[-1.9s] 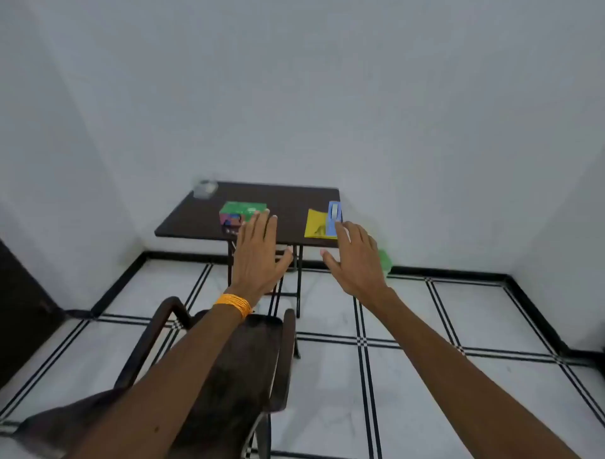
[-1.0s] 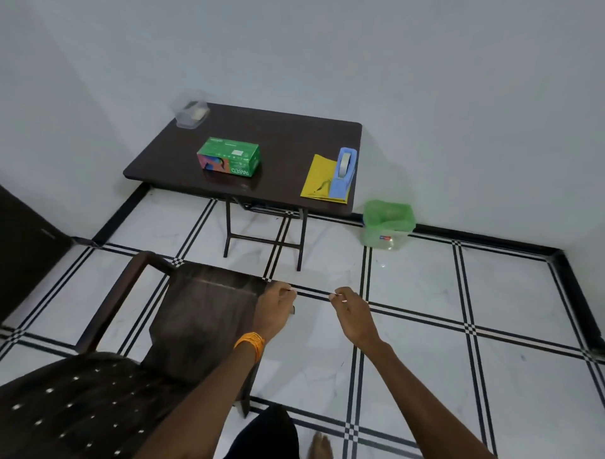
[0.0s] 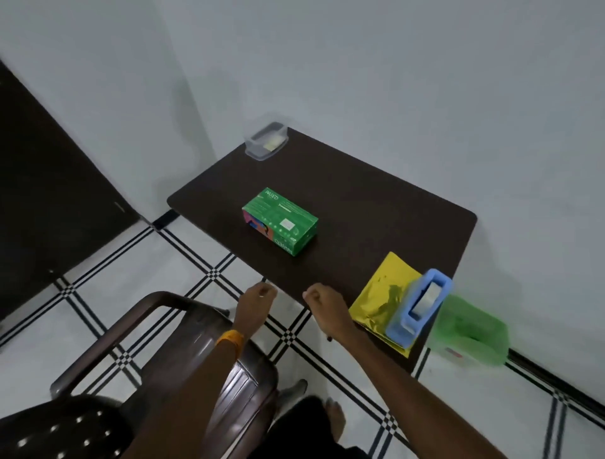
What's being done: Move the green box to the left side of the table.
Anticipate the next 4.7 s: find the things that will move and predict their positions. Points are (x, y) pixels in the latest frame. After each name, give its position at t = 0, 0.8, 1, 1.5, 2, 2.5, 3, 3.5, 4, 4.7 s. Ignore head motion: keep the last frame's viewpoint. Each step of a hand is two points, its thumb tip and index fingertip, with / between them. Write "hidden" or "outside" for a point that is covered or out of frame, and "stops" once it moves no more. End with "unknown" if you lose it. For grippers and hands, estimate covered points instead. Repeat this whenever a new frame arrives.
green Paseo tissue box: (280, 221) (282, 215) (293, 208) (313, 192) (309, 187) (293, 208) (256, 232) (253, 225) (191, 205) (185, 221)
left hand: (274, 290)/(277, 293) (269, 206)/(262, 197) (284, 201)/(277, 189) (305, 183)/(296, 173) (302, 180)/(299, 171) (294, 185)/(291, 176) (263, 204)/(265, 192) (257, 203)/(261, 190) (204, 191)/(207, 187) (246, 198)/(245, 191)
right hand: (307, 293)/(307, 297) (292, 223)/(302, 215) (301, 216)/(313, 207) (321, 199)/(335, 192) (323, 195)/(336, 191) (317, 200)/(324, 199) (291, 224)/(307, 222) (295, 210)/(319, 217) (232, 184)/(237, 186) (275, 215)/(289, 211)

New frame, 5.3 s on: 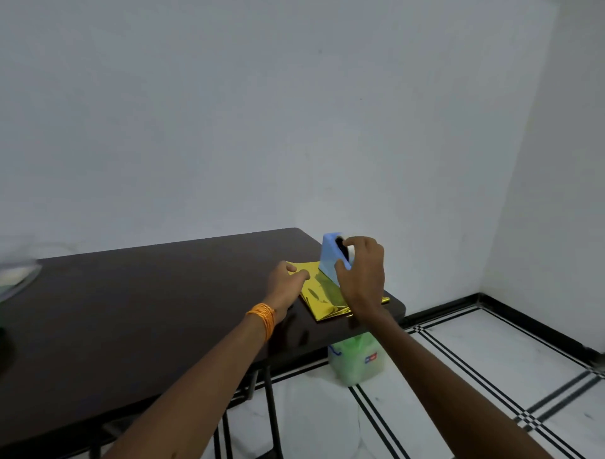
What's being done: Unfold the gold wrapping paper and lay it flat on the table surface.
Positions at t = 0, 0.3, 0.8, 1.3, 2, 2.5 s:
gold foil wrapping paper: (321, 292) (328, 294) (321, 291) (245, 290) (218, 293) (193, 293)
blue tape dispenser: (336, 259) (346, 267) (341, 266) (307, 268) (282, 263) (283, 268)
left hand: (306, 273)/(296, 274) (321, 280)/(298, 270) (301, 293)/(297, 280) (211, 300)/(203, 284) (249, 308)/(241, 299) (125, 287)/(116, 292)
right hand: (342, 262)/(346, 246) (350, 273)/(373, 259) (345, 270)/(364, 263) (308, 270)/(328, 263) (285, 266)/(291, 256) (224, 280)/(229, 276)

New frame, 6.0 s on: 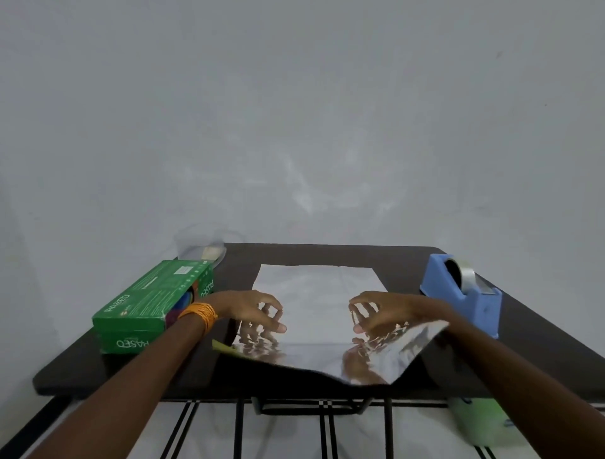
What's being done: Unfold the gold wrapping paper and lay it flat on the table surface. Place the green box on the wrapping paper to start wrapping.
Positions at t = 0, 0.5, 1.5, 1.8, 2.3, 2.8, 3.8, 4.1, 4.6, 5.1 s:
green Paseo tissue box: (153, 305) (153, 305) (153, 305) (153, 305) (153, 305) (170, 302) (326, 269) (324, 272) (322, 283) (326, 291)
left hand: (283, 330)/(281, 315) (289, 313)/(283, 298) (298, 265)/(280, 272) (297, 277)/(283, 265) (289, 297)/(273, 277) (184, 317)/(146, 290) (302, 274)/(294, 263) (300, 279)/(293, 269) (299, 279)/(291, 278) (265, 262)/(263, 261)
right hand: (354, 330)/(355, 306) (345, 310)/(346, 292) (341, 263)/(355, 284) (337, 276)/(347, 274) (336, 301)/(342, 291) (298, 293)/(304, 285) (366, 258)/(365, 263) (362, 261)/(358, 268) (359, 268)/(358, 278) (365, 262)/(365, 262)

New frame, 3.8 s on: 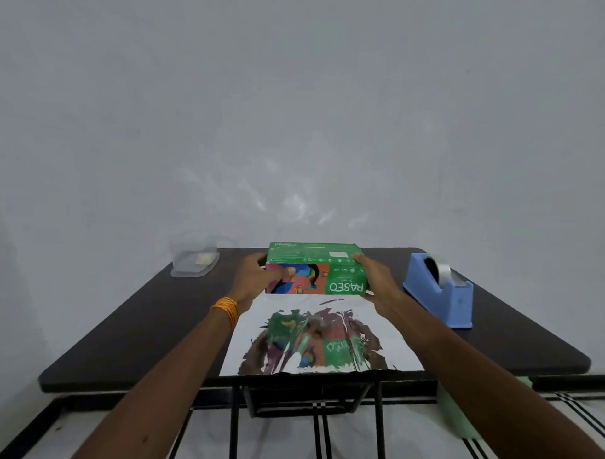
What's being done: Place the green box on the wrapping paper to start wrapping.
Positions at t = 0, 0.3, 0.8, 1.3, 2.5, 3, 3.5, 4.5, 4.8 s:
green Paseo tissue box: (316, 269) (314, 271) (313, 282) (318, 292) stops
left hand: (293, 273)/(286, 263) (291, 279)/(285, 269) (291, 279)/(283, 279) (258, 265)/(256, 265) (259, 258)/(264, 255) (244, 245)/(250, 237) (307, 281)/(312, 264) (306, 287)/(309, 269) (306, 285)/(308, 270)
right hand: (352, 257)/(351, 263) (349, 260)/(346, 267) (346, 267)/(346, 277) (352, 263)/(353, 263) (347, 247)/(353, 217) (345, 270)/(333, 272) (335, 282)/(333, 261) (328, 285)/(327, 269) (328, 284)/(331, 275)

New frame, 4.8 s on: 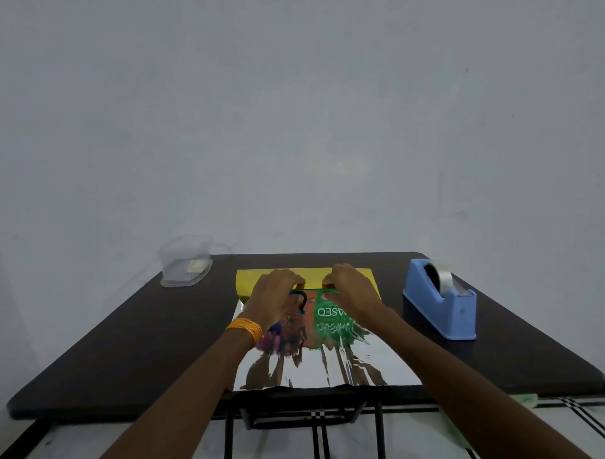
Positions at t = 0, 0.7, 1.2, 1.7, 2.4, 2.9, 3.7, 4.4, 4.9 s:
left hand: (300, 295)/(302, 279) (314, 287)/(307, 282) (309, 293)/(310, 285) (309, 295)/(309, 287) (244, 304)/(249, 283) (314, 290)/(316, 278) (314, 293)/(315, 283) (263, 286)/(231, 276) (261, 287)/(242, 273)
right hand: (322, 293)/(326, 284) (322, 300)/(326, 291) (326, 295)/(325, 291) (362, 297)/(355, 290) (328, 299)/(327, 290) (329, 297)/(329, 288) (328, 306)/(322, 300) (327, 289)/(320, 289) (320, 289)/(318, 287)

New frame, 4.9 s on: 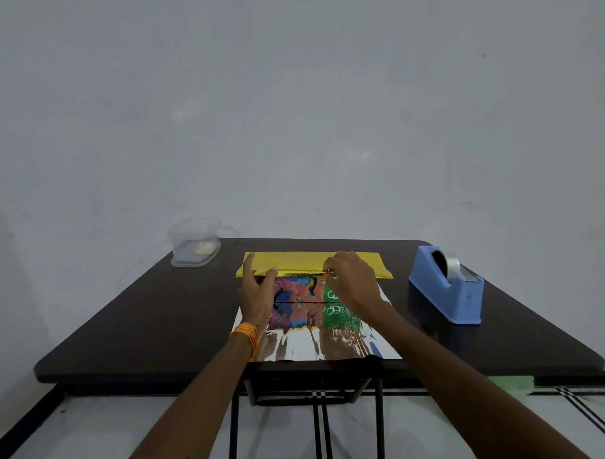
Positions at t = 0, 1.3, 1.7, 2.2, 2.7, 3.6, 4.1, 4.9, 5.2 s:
blue tape dispenser: (446, 284) (446, 284) (446, 284) (446, 284) (446, 284) (445, 282) (423, 280) stops
left hand: (271, 267)/(253, 253) (303, 272)/(312, 266) (303, 264)/(300, 256) (314, 271)/(318, 266) (324, 271)/(323, 259) (321, 269)/(324, 268) stops
right hand: (329, 271)/(327, 269) (320, 273)/(319, 261) (321, 276)/(319, 266) (323, 278)/(318, 270) (330, 277)/(330, 266) (445, 288)/(473, 286) (417, 284)/(441, 283) (435, 274)/(444, 276) (427, 265)/(434, 267)

